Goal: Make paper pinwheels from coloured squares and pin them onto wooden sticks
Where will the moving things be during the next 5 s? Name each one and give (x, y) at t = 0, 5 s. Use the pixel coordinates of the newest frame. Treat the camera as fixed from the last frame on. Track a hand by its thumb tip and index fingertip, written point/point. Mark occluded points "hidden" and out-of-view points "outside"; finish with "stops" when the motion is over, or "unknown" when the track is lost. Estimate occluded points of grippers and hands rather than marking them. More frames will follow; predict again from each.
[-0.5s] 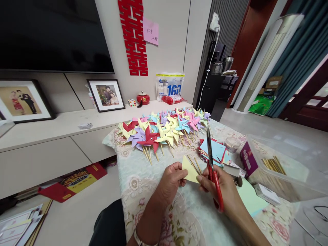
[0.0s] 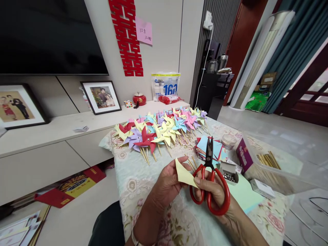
yellow paper square: (184, 175) (175, 164)
left hand: (187, 176)/(186, 162) (175, 163)/(169, 163)

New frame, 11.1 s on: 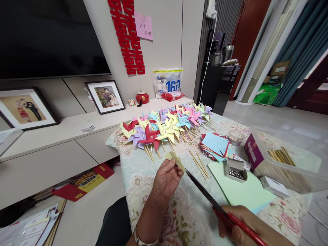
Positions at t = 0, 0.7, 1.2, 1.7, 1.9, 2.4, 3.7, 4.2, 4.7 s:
yellow paper square: (176, 161) (181, 164) (178, 161) (181, 161) (184, 162) (189, 168) (192, 173) (186, 171) (196, 169)
red-handled scissors: hidden hidden (232, 197) (237, 190) (233, 190) (242, 187) stops
left hand: (177, 160)/(172, 163) (184, 164)/(179, 165) (180, 160)/(173, 164) (183, 162)/(175, 166) (185, 162)/(179, 166) (192, 167)/(191, 165) (195, 170)/(192, 164) (186, 164)/(181, 164) (194, 168)/(187, 163)

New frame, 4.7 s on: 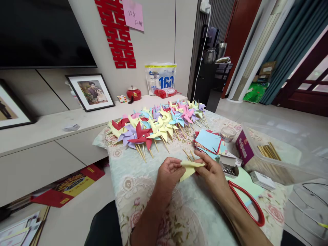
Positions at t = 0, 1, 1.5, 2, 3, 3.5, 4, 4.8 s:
left hand: (188, 168)/(180, 162) (186, 165)/(183, 170) (183, 163)/(181, 168) (183, 163)/(182, 169) (183, 163)/(181, 169) (184, 163)/(183, 168) (184, 163)/(182, 168) (188, 168)/(187, 173)
right hand: (194, 165)/(193, 152) (199, 156)/(194, 153) (196, 164)/(193, 154) (195, 168)/(192, 155) (195, 169)/(192, 155) (194, 169)/(191, 156) (194, 170)/(191, 156) (190, 174)/(190, 156)

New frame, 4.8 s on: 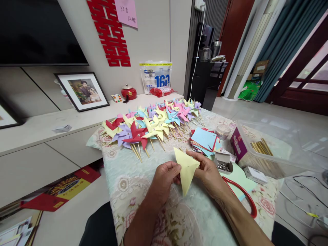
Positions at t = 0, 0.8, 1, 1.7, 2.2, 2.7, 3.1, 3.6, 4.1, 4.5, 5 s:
yellow paper square: (187, 168) (189, 162) (183, 164) (183, 165) (188, 173) (188, 182) (178, 166) (172, 162) stops
left hand: (184, 166)/(183, 172) (190, 172)/(183, 155) (184, 167)/(183, 160) (181, 166)/(182, 159) (187, 180)/(191, 168) (188, 179)/(191, 170) (181, 164)/(179, 157) (175, 160)/(174, 155) (175, 160)/(173, 156) (176, 161)/(175, 156) (177, 163)/(178, 156)
right hand: (185, 172)/(186, 154) (186, 167)/(186, 151) (186, 168)/(185, 152) (190, 161)/(191, 148) (192, 160)/(194, 145) (188, 167)/(188, 149) (195, 160)/(197, 145) (184, 175)/(176, 173) (186, 176)/(178, 176) (181, 177)/(179, 180) (182, 176)/(183, 181)

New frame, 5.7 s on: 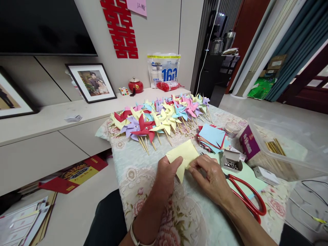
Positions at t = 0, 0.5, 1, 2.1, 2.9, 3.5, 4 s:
yellow paper square: (183, 157) (185, 155) (198, 162) (201, 155) (189, 156) (188, 158) (185, 155)
left hand: (186, 157)/(187, 151) (185, 155)/(183, 148) (190, 162)/(188, 159) (190, 167)/(202, 154) (193, 158)/(195, 152) (192, 157)/(189, 149) (187, 157)/(187, 150)
right hand: (190, 167)/(192, 173) (198, 156)/(204, 141) (204, 154)/(208, 140) (206, 151)/(214, 140) (205, 152)/(210, 139) (200, 157)/(207, 139) (198, 160)/(195, 158)

